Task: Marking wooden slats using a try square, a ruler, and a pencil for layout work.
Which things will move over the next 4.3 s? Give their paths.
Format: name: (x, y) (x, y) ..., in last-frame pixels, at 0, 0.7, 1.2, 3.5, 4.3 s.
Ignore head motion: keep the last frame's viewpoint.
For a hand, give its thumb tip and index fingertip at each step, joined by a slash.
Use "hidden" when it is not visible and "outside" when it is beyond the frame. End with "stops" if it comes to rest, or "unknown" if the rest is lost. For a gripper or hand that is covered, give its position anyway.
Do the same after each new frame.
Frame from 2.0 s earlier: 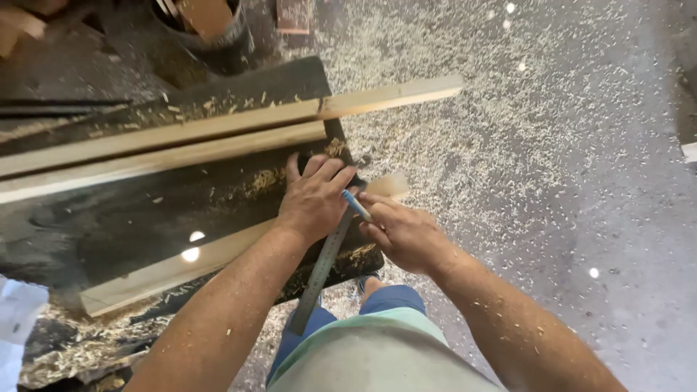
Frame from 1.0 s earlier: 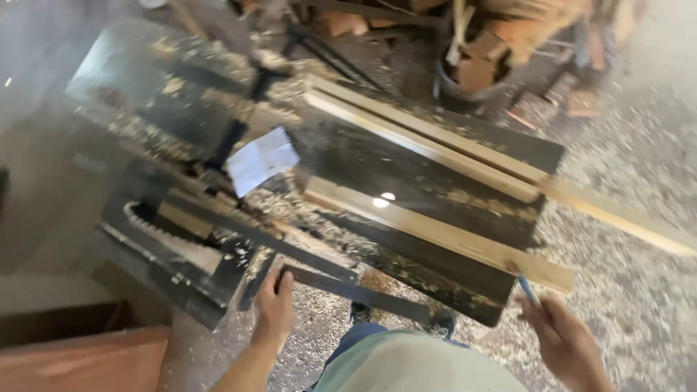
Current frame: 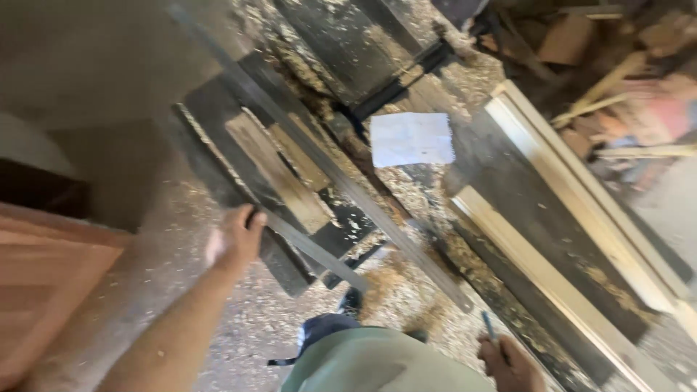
try square with black handle: (296, 242) (282, 220) (276, 219) stops
blue pencil: (489, 327) (498, 350) (509, 344) (426, 322) (266, 319)
short wooden slat with large knot: (555, 289) (555, 289) (555, 289) (439, 209) (303, 151)
left hand: (261, 216)/(253, 208) (260, 201)/(252, 187) (423, 309)/(420, 295) (438, 324)/(416, 337) (280, 318)/(281, 334)
right hand: (486, 343)/(479, 343) (495, 365)/(486, 363) (513, 358)/(517, 364) (472, 302)/(490, 288) (333, 229)/(349, 202)

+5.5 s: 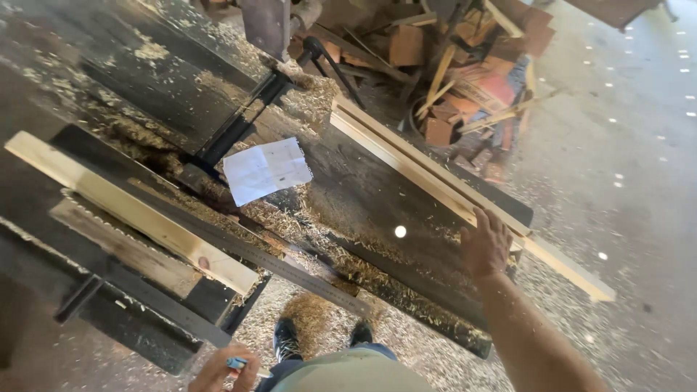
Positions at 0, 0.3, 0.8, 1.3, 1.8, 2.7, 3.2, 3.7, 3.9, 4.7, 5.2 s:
blue pencil: (242, 365) (279, 377) (344, 363) (372, 341) (373, 337) (396, 338) (381, 356) (332, 345) (297, 347) (224, 369) (215, 372)
short wooden slat with small knot: (423, 179) (422, 177) (420, 211) (454, 245) (488, 248) (348, 261) stops
left hand: (256, 359)/(260, 367) (292, 370)/(287, 383) (357, 358)/(353, 362) (386, 344)/(378, 346) (387, 336)/(380, 335) (399, 341)/(396, 340) (389, 357)/(382, 369) (336, 349)/(333, 355) (298, 350)/(297, 356) (229, 374)/(227, 385) (221, 374)/(216, 390)
right hand: (461, 230)/(475, 207) (475, 226)/(477, 211) (491, 260)/(483, 250) (523, 295)/(525, 274) (580, 323)/(570, 313) (489, 331)/(492, 305) (442, 325)/(440, 298) (427, 308)/(430, 280) (421, 304)/(426, 280) (380, 286)/(388, 258) (375, 278)/(378, 255)

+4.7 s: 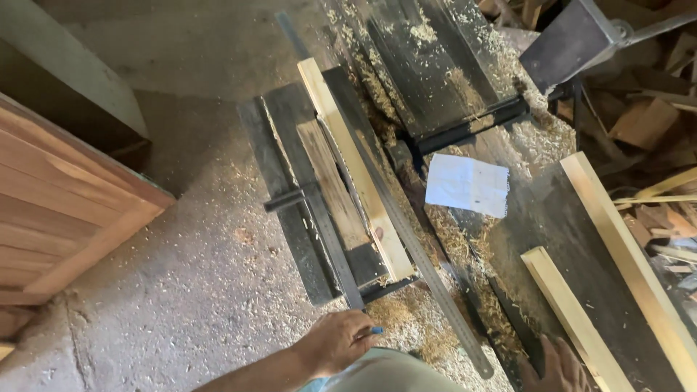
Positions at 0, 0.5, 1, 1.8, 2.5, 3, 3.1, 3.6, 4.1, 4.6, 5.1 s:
blue pencil: (371, 331) (367, 330) (374, 332) (359, 338) (351, 337) (344, 337) (344, 337) (316, 349) (315, 343) (420, 292) (552, 366)
short wooden slat with large knot: (355, 169) (355, 169) (355, 169) (355, 169) (355, 169) (355, 169) (355, 169) (355, 165) (357, 165) (400, 220) (488, 319)
left hand: (376, 339)/(367, 346) (373, 336)/(360, 343) (379, 340)/(368, 346) (365, 344)/(357, 345) (355, 344)/(344, 350) (347, 344)/(339, 350) (346, 345)/(338, 351) (328, 353)/(322, 350) (326, 345)/(326, 344) (429, 304)/(432, 305) (568, 380)/outside
right hand: (519, 356)/(543, 336) (516, 344)/(532, 325) (517, 344)/(535, 327) (517, 346)/(537, 325) (515, 343)/(535, 325) (512, 335)/(534, 324) (509, 329)/(535, 319) (393, 283)/(413, 251) (408, 269)/(421, 233) (494, 376)/(480, 338) outside

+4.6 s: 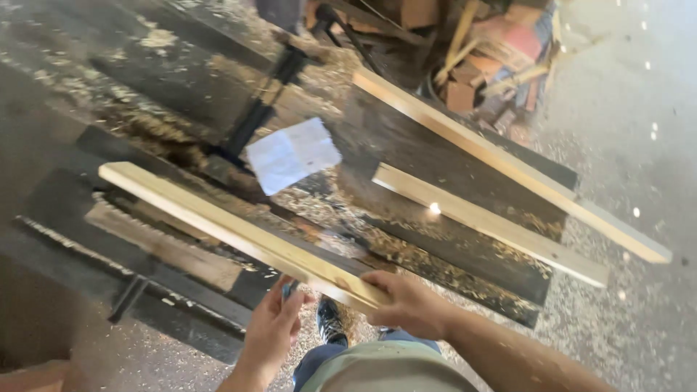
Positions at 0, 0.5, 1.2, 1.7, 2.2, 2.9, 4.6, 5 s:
try square with black handle: (169, 290) (169, 290) (169, 290) (169, 290) (169, 290) (169, 290) (194, 309) (394, 295)
blue pencil: (288, 291) (421, 263) (472, 263) (445, 303) (361, 265) (282, 295) hidden (390, 270)
short wooden slat with large knot: (245, 234) (388, 250) (450, 250) (449, 252) (434, 239) stops
short wooden slat with small knot: (490, 223) (490, 223) (490, 223) (490, 223) (490, 223) (490, 223) (482, 221) (494, 203)
left hand: (299, 296)/(308, 291) (438, 263)/(443, 283) (494, 273)/(477, 265) (466, 310)/(449, 293) (363, 278)/(365, 252) (284, 299)/(278, 293) (137, 282)/(150, 247) (379, 271)/(400, 246)
right hand: (369, 318)/(354, 289) (539, 332)/(523, 295) (575, 308)/(581, 284) (563, 305)/(571, 278) (541, 302)/(562, 283) (413, 295)/(408, 278) (512, 238)/(515, 218) (512, 228)/(520, 212)

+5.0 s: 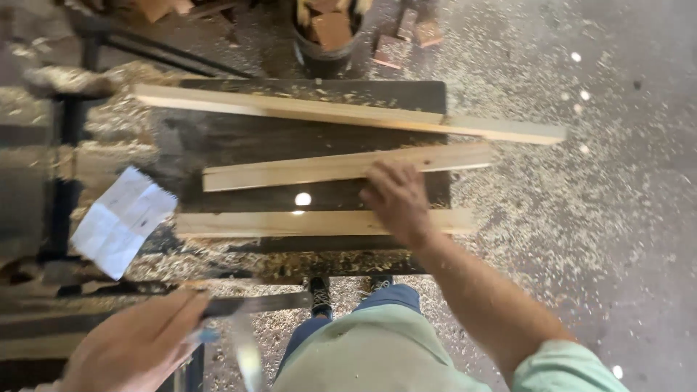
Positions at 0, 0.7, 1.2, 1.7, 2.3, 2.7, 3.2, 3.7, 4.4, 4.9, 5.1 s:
try square with black handle: (242, 343) (413, 241) (412, 250) (398, 265) (394, 257) (396, 255) (393, 260) stops
blue pencil: (205, 335) (441, 205) (436, 208) (417, 220) (426, 224) (429, 224) (417, 248) stops
short wooden slat with large knot: (325, 223) (325, 223) (325, 223) (300, 232) stops
left hand: (195, 340)/(204, 304) (428, 190)/(431, 193) (421, 203)/(430, 194) (398, 227)/(423, 201) (411, 212)/(438, 204) (416, 210)/(440, 203) (417, 241)/(429, 228) stops
right hand: (364, 193)/(364, 173) (468, 294)/(457, 284) (490, 234)/(490, 225) (438, 239)/(454, 225) (431, 233)/(452, 210) (430, 235)/(445, 207) (434, 233)/(445, 208) (450, 221)/(444, 214) (442, 212)/(435, 213) (439, 212)/(433, 212) (447, 222)/(440, 211)

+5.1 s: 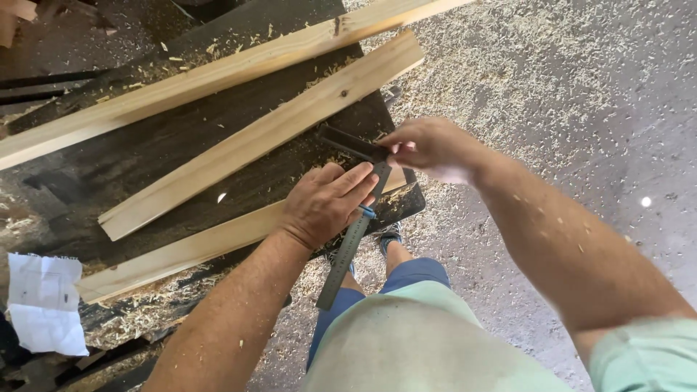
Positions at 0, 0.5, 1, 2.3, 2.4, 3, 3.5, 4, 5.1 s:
right hand: (392, 161)/(383, 149) (402, 183)/(391, 149) (399, 185)/(404, 159) (402, 184)/(387, 149) (404, 184)/(387, 149) (400, 183)/(384, 148) (401, 184)/(385, 147) (398, 186)/(386, 148) (381, 170)/(385, 147)

